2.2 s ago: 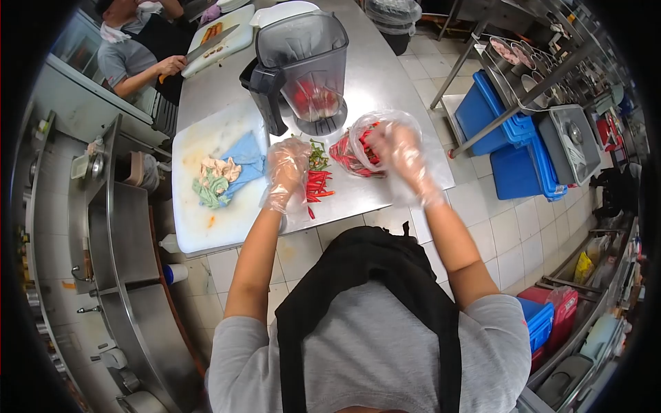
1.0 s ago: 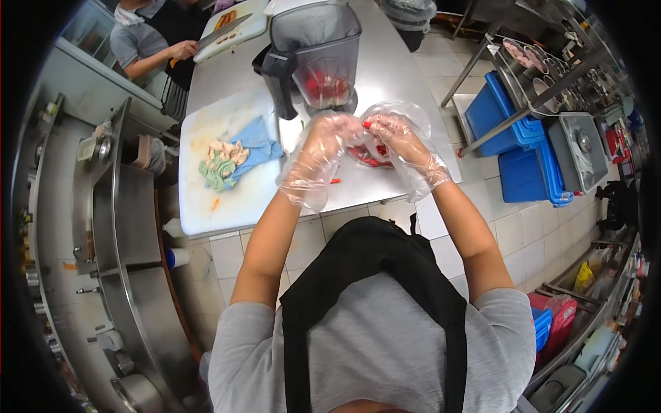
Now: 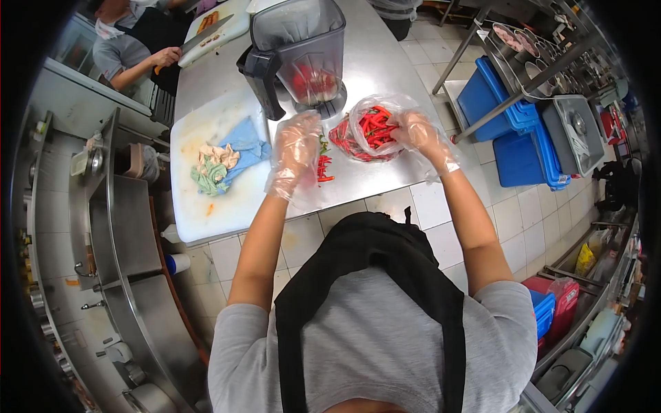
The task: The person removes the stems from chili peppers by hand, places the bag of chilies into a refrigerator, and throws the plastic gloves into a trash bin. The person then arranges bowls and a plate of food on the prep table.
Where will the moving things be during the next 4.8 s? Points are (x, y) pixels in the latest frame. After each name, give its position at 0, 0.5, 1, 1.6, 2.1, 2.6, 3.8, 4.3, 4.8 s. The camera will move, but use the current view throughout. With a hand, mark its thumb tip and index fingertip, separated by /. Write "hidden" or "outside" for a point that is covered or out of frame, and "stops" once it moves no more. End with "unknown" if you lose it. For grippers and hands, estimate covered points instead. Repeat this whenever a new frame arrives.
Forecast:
pile of destemmed red chilies: (323, 168) (323, 168) (323, 168) (323, 168) (323, 168) (323, 168) (323, 168) (323, 168) (304, 170)
left hand: (318, 128)/(317, 117) (378, 127)/(375, 117) (369, 110)/(370, 111) (316, 140)/(316, 128) (369, 141)/(373, 137) (373, 129)/(369, 119) (303, 140)/(302, 136) (303, 134)/(304, 125) (323, 179)/(319, 165)
right hand: (394, 127)/(392, 120) (398, 119)/(400, 113) (382, 114)/(379, 109) (381, 109)/(392, 109) (394, 135)/(394, 126) (397, 121)/(398, 112) (355, 103)/(353, 122) (309, 167)/(307, 160) (399, 136)/(398, 133)

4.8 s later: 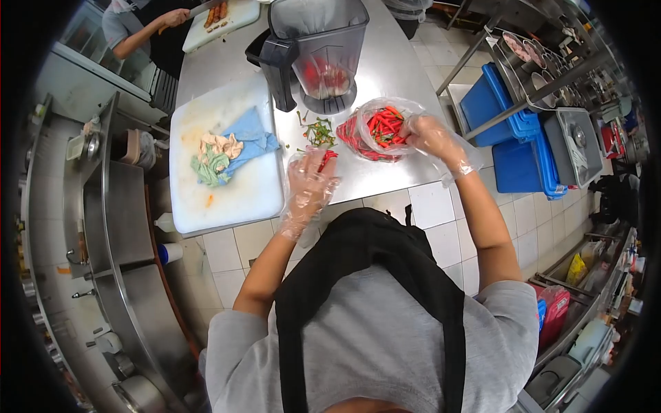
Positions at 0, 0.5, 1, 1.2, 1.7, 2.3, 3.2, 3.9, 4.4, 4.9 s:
pile of destemmed red chilies: (319, 165) (311, 161) (304, 158) stops
left hand: (330, 176)/(327, 161) (336, 149)/(335, 132) (400, 126)/(399, 123) (405, 131)/(402, 128) (397, 137)/(397, 140) (393, 152)/(395, 147) (399, 113)/(401, 112) (373, 119)/(379, 117) (334, 119)/(331, 119) (330, 118)/(329, 117)
right hand: (409, 136)/(407, 133) (411, 132)/(408, 124) (406, 112)/(402, 115) (408, 119)/(399, 121) (419, 105)/(412, 107) (408, 112)/(404, 113) (401, 106)/(395, 106) (393, 105)/(393, 105) (302, 173)/(297, 168) (409, 128)/(407, 126)

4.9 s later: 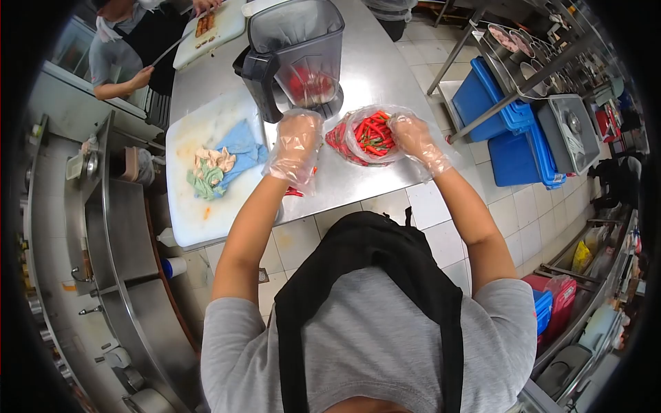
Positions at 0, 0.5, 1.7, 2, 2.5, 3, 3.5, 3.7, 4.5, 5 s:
left hand: (317, 126)/(316, 125) (377, 125)/(373, 122) (388, 140)/(385, 138) (378, 139)/(376, 138) (391, 127)/(386, 115) (383, 118)/(377, 119) (375, 117)/(372, 114) (385, 131)/(384, 130) (383, 113)/(374, 114) (374, 123)/(372, 119)
right hand: (397, 129)/(394, 127) (391, 120)/(390, 114) (419, 141)/(415, 128) (404, 137)/(403, 132) (392, 112)/(393, 108) (389, 125)/(388, 118) (401, 132)/(400, 126) (403, 129)/(401, 124) (392, 115)/(392, 108) (395, 114)/(394, 115)

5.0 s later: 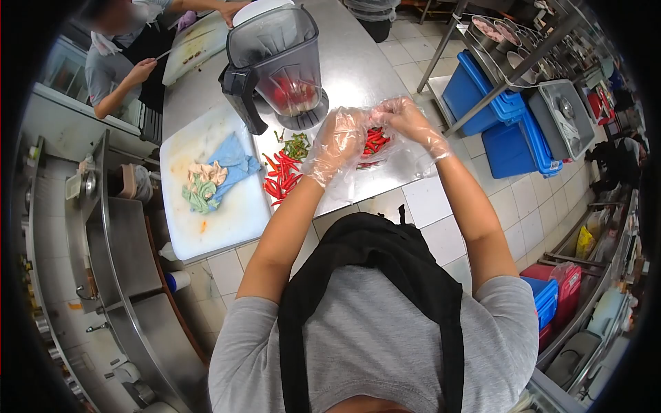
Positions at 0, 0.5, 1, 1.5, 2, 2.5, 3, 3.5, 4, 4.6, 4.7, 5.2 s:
bunch of green chili stems: (296, 147) (296, 147) (296, 147) (296, 147) (296, 147) (296, 147) (289, 150) (284, 160) hidden hidden hidden (296, 174)
pile of destemmed red chilies: (282, 177) (282, 177) (282, 177) (282, 177) (282, 177) (270, 190) (267, 192) (274, 197) (260, 204) (262, 199) (261, 200) (249, 197)
left hand: (358, 126)/(356, 123) (305, 138)/(304, 134) (326, 139)/(329, 129) (360, 135)/(360, 131) (307, 137)/(308, 127) (281, 162)/(279, 149) (278, 178)/(267, 163) (310, 196)/(293, 177) (301, 194)/(289, 188) (298, 192)/(287, 187) (298, 192)/(287, 188) (286, 184)/(282, 183)
right hand: (378, 116)/(377, 117) (388, 114)/(381, 117) (382, 140)/(385, 135) (377, 135)/(381, 127) (326, 164)/(332, 155) (303, 150)/(299, 142) (306, 158)/(302, 156) (290, 151)/(282, 146) (276, 158)/(267, 158) (273, 164)/(261, 163) (277, 160)/(268, 159) (291, 169)/(285, 158)

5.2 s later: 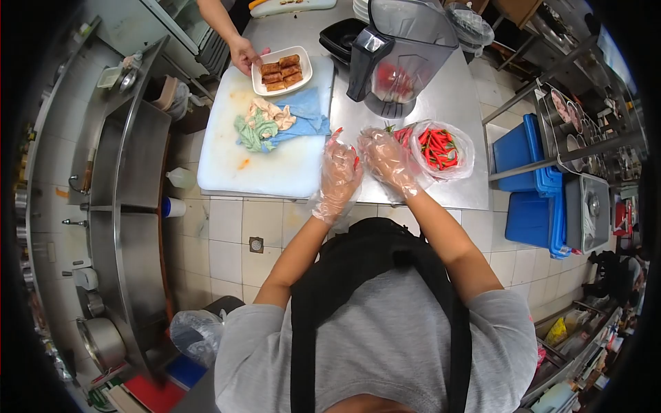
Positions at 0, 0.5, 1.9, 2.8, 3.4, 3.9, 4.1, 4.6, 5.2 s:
bunch of green chili stems: (372, 155) (377, 151) (375, 162) (385, 167) (385, 167) (379, 163) (383, 161) (386, 162) (363, 190)
left hand: (356, 160)/(354, 157) (353, 160)/(352, 151) (360, 170)/(357, 160) (355, 170)/(353, 162) (359, 166)/(357, 153) (362, 151)/(360, 142) (358, 148)/(354, 138) (360, 216)/(367, 219) (369, 195)/(380, 192)
right hand: (362, 148)/(361, 135) (372, 135)/(378, 116) (376, 155)/(377, 144) (350, 142)/(352, 139) (382, 126)/(388, 124) (380, 162)/(380, 149) (386, 160)/(389, 146) (385, 155)/(383, 150) (362, 196)/(364, 188)

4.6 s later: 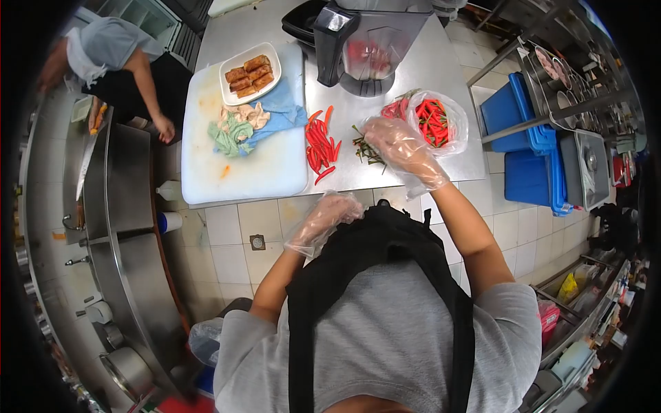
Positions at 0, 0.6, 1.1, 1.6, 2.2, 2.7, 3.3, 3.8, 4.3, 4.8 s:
clear plastic bag of red chilies: (428, 122) (428, 122) (428, 122) (428, 122) (428, 122) (428, 122) (428, 122) (428, 122) (428, 122) (447, 113)
bunch of green chili stems: (370, 150) (351, 180) hidden hidden hidden (205, 376) hidden hidden hidden hidden
left hand: (353, 205)/(361, 207) (359, 180)/(370, 176) (370, 193)/(369, 173) (361, 205)/(357, 191) (244, 297)/(243, 283) (205, 378)/(205, 369) (216, 302)/(219, 292) (259, 257)/(262, 255) (400, 171)/(396, 166) (430, 91)/(425, 94)
right hand: (369, 139)/(367, 133) (352, 184)/(352, 175) (345, 178)/(346, 158) (346, 219)/(340, 211) (235, 325)/(220, 319) (227, 313)/(222, 311) (207, 276)/(217, 282) (293, 232)/(261, 242) (493, 194)/(466, 170) (511, 119)/(500, 116)

